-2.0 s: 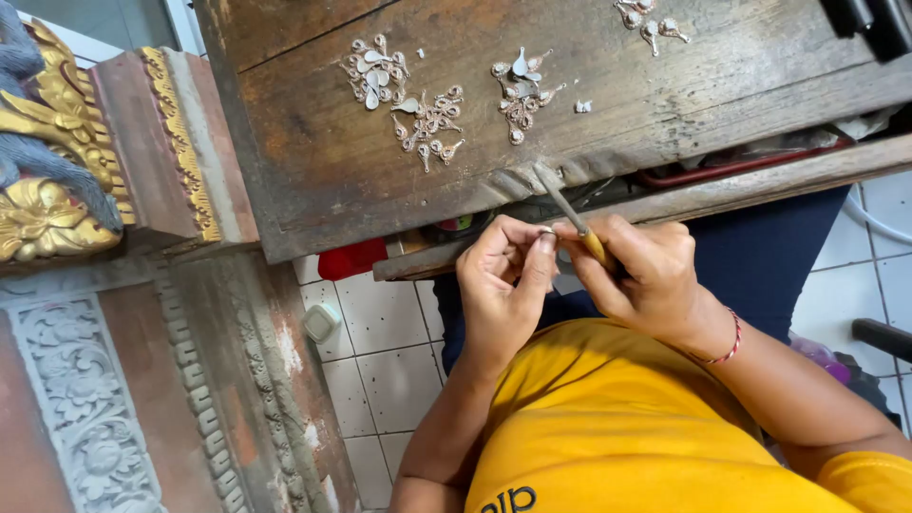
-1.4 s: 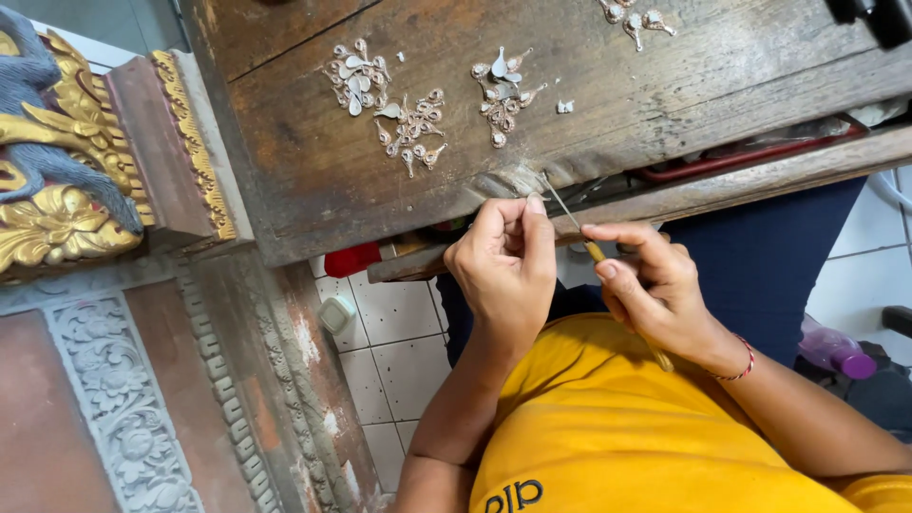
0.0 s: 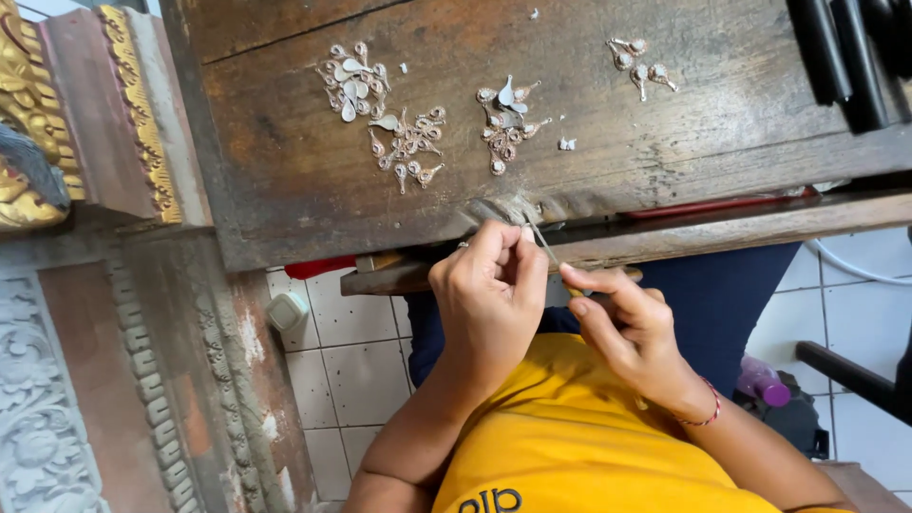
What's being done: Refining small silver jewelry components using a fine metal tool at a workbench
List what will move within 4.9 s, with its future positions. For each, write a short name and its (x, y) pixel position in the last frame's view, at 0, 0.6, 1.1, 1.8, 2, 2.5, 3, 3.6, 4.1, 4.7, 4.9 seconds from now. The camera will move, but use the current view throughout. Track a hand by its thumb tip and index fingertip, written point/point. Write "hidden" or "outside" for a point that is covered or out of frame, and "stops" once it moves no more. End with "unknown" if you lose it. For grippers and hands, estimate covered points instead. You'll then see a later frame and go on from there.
needle file with yellow wooden handle: (577, 294) (587, 290) (576, 245) (605, 258) (588, 288) (591, 259) (573, 260) (601, 265) (603, 268) (606, 248) (582, 256)
small silver teardrop jewelry piece: (526, 228) (527, 232) (528, 234) (529, 236) (527, 233) (522, 233) (525, 230) (528, 231) (527, 229) (539, 250) (533, 269)
left hand: (518, 236)/(523, 262) (525, 239)/(521, 267) (535, 274)/(527, 289) (526, 249)/(527, 260) (522, 242)/(529, 258) (519, 238)/(524, 266) (526, 240)/(526, 261) (520, 243)/(513, 263) (518, 242)/(513, 261) (529, 262)/(519, 279) (527, 284)/(517, 299)
right hand: (576, 298)/(559, 269) (588, 302)/(571, 278) (555, 265)/(551, 254) (601, 272)/(613, 217) (593, 298)/(582, 266) (596, 266)/(577, 230) (569, 273)/(548, 243) (601, 275)/(583, 245) (605, 287)/(585, 249) (568, 269)/(566, 238) (551, 267)/(551, 266)

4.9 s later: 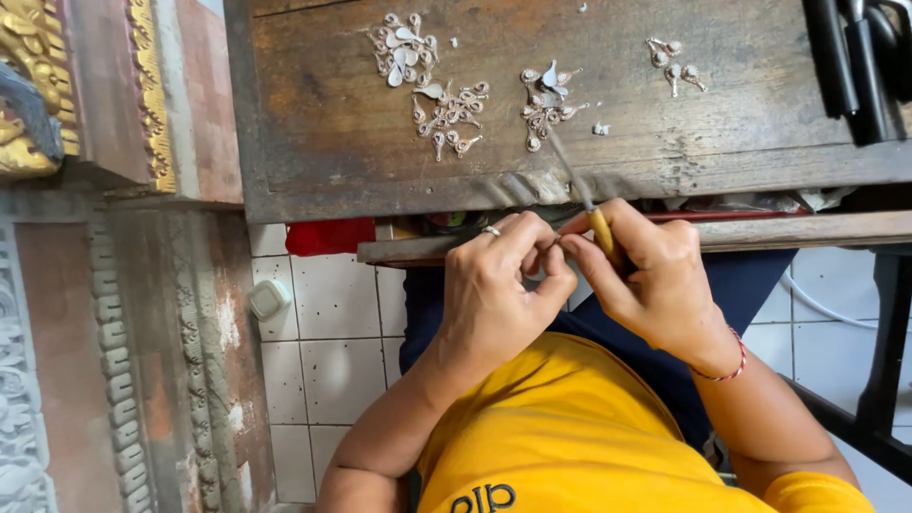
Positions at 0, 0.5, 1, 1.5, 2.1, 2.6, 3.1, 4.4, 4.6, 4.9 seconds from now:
needle file with yellow wooden handle: (603, 232) (602, 239) (587, 276) (567, 284) (587, 272) (594, 281) (595, 282) (609, 220) (603, 234) (611, 258)
small silver teardrop jewelry piece: (557, 239) (555, 214) (552, 205) (549, 206) (548, 205) (552, 205) (551, 204) (560, 222) (558, 224) (553, 203)
left hand: (552, 251)/(542, 263) (551, 222)/(555, 228) (548, 213)/(556, 217) (545, 212)/(552, 221) (543, 217)/(549, 224) (544, 215)/(551, 224) (544, 214)/(549, 225) (559, 229)/(560, 234) (556, 233)/(560, 242) (548, 213)/(549, 230)
right hand: (573, 241)/(571, 241) (578, 246)/(584, 193) (594, 284)/(583, 255) (572, 290)/(566, 257) (584, 280)/(575, 254) (600, 291)/(587, 264) (603, 293)/(589, 263) (578, 223)/(571, 221) (573, 237)/(566, 222) (607, 270)/(605, 233)

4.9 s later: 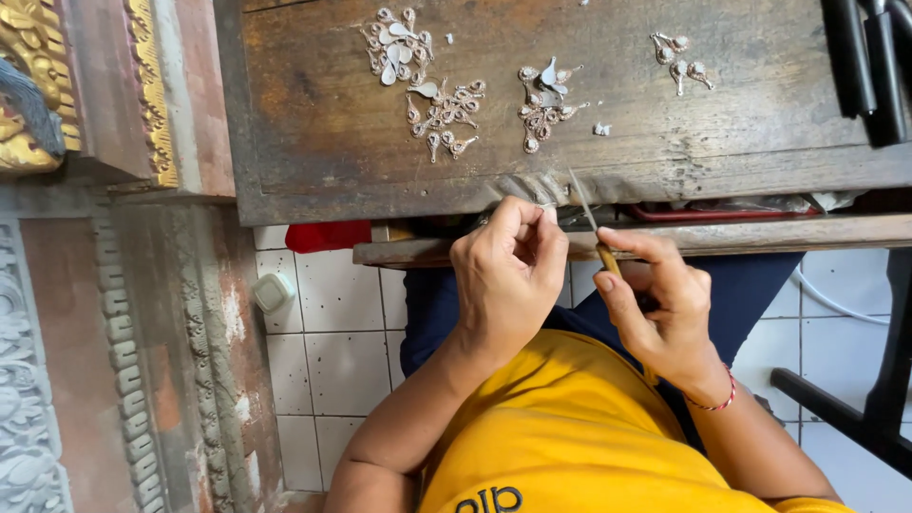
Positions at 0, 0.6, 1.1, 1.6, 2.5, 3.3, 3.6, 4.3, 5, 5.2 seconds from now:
needle file with yellow wooden handle: (608, 261) (578, 243) (585, 245) (581, 253) (584, 246) (601, 278) (581, 249) (661, 284) (659, 279) (627, 262)
small silver teardrop jewelry piece: (549, 205) (554, 207) (553, 208) (552, 213) (550, 208) (550, 209) (548, 207) (591, 259) (590, 251) (561, 220)
left hand: (544, 216)/(545, 233) (548, 212)/(543, 243) (547, 215)/(541, 241) (542, 219)/(539, 237) (544, 218)/(538, 243) (542, 216)/(539, 240) (541, 218)/(535, 235) (574, 265)/(583, 257) (585, 262)/(581, 250) (558, 232)/(551, 225)
right hand: (605, 274)/(603, 235) (570, 251)/(556, 231) (581, 263)/(566, 235) (579, 268)/(564, 232) (573, 254)/(556, 232) (603, 293)/(591, 261) (576, 264)/(559, 228) (593, 267)/(606, 265) (605, 269)/(596, 259) (606, 274)/(635, 208)

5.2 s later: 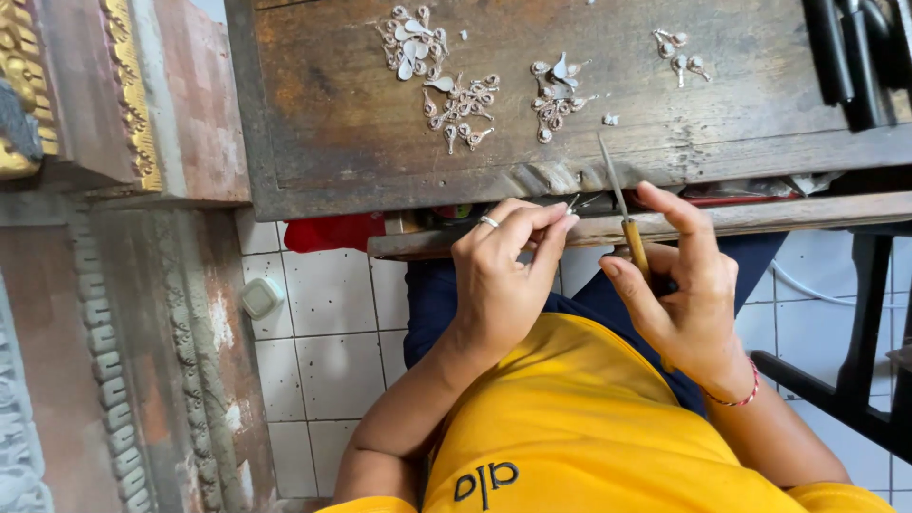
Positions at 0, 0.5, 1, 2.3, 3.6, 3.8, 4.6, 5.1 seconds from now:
needle file with yellow wooden handle: (634, 242) (623, 266) (586, 216) (676, 205) (629, 243) (615, 258) (587, 220) (705, 233)
small silver teardrop jewelry piece: (573, 204) (554, 196) (555, 194) (567, 199) (563, 192) (563, 195) (562, 193) (610, 239)
left hand: (569, 215)/(563, 210) (554, 206)/(556, 203) (556, 202)/(553, 211) (563, 211)/(559, 216) (561, 203)/(559, 204) (560, 200)/(560, 199) (555, 207)/(556, 222) (602, 243)/(597, 244)
right hand: (614, 255)/(640, 191) (617, 282)/(613, 245) (593, 233)/(576, 203) (664, 217)/(685, 164) (624, 253)/(617, 216) (612, 268)/(601, 233) (607, 255)/(594, 230) (653, 237)/(659, 205)

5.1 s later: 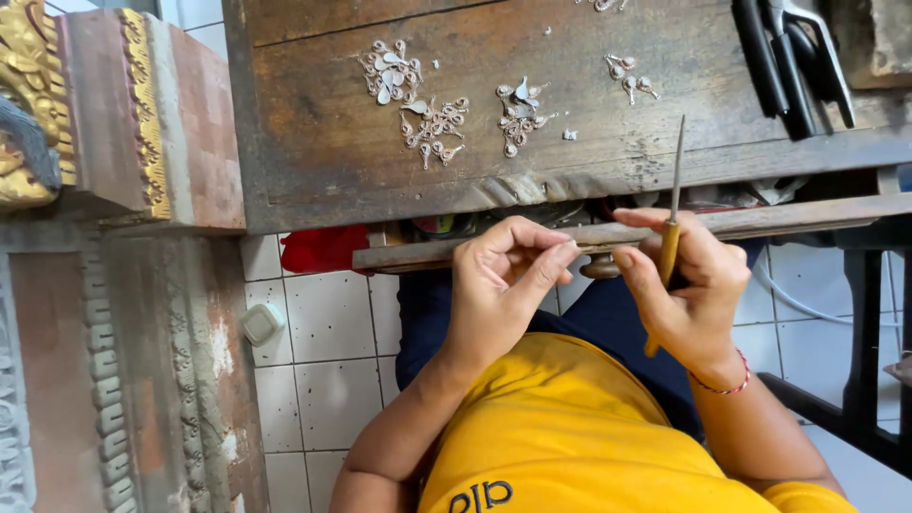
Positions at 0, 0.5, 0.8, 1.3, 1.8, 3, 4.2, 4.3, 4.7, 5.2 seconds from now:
needle file with yellow wooden handle: (670, 239) (640, 237) (639, 234) (630, 226) (595, 265) (563, 232) (626, 243) (624, 240) (597, 224) (579, 264)
small silver teardrop jewelry piece: (577, 245) (583, 248) (577, 243) (567, 236) (536, 200) (535, 208) (571, 263) (568, 257) (545, 227) (545, 224)
left hand: (570, 249)/(566, 250) (575, 260)/(573, 253) (561, 243)/(566, 235) (560, 239)/(556, 232) (534, 208)/(531, 209) (531, 213)/(531, 218) (558, 266)/(564, 265) (555, 261)/(563, 250) (534, 243)/(535, 238) (541, 236)/(540, 232)
right hand: (622, 244)/(626, 214) (587, 240)/(582, 233) (587, 237)/(586, 232) (577, 231)/(578, 225) (593, 276)/(582, 243) (586, 266)/(570, 238) (580, 249)/(579, 244) (577, 248)/(577, 245) (568, 228)/(557, 228) (559, 274)/(555, 232)

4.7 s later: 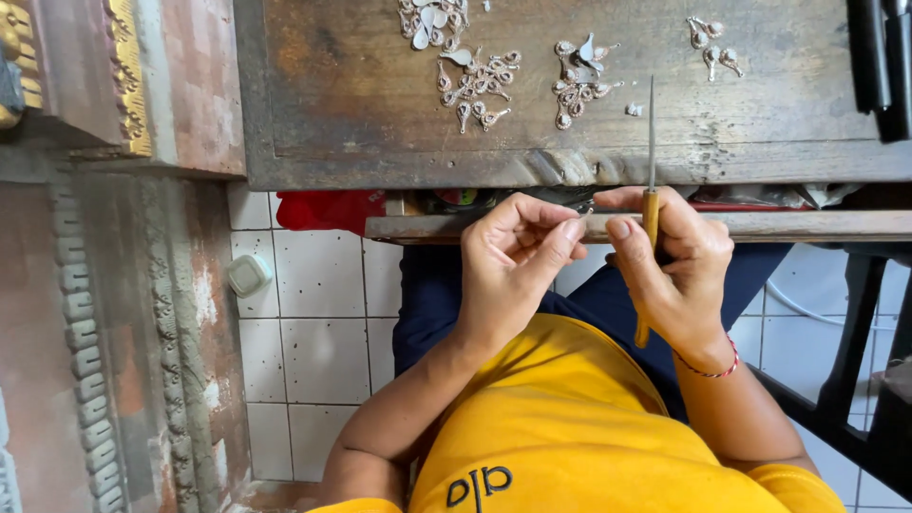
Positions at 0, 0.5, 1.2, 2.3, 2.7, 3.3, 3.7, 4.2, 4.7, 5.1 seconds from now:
needle file with yellow wooden handle: (650, 212) (618, 253) (615, 259) (614, 239) (619, 231) (634, 249) (633, 235) (612, 216) (655, 215) (658, 229)
small silver teardrop jewelry piece: (587, 209) (586, 206) (577, 187) (582, 185) (580, 186) (583, 189) (584, 187) (585, 186) (587, 200) (601, 226)
left hand: (574, 227)/(573, 220) (581, 219)/(578, 214) (570, 199)/(566, 198) (571, 192)/(578, 193) (566, 194)/(576, 193) (564, 192)/(579, 192) (563, 190)/(576, 193) (564, 192)/(577, 198) (585, 214)/(579, 211) (595, 242)/(597, 227)
right hand: (616, 213)/(601, 212) (594, 262)/(594, 215) (613, 272)/(614, 233) (614, 254)/(603, 221) (623, 241)/(610, 208) (644, 259)/(625, 229) (630, 246)/(616, 215) (629, 250)/(613, 221) (637, 222)/(642, 180) (617, 228)/(612, 215)

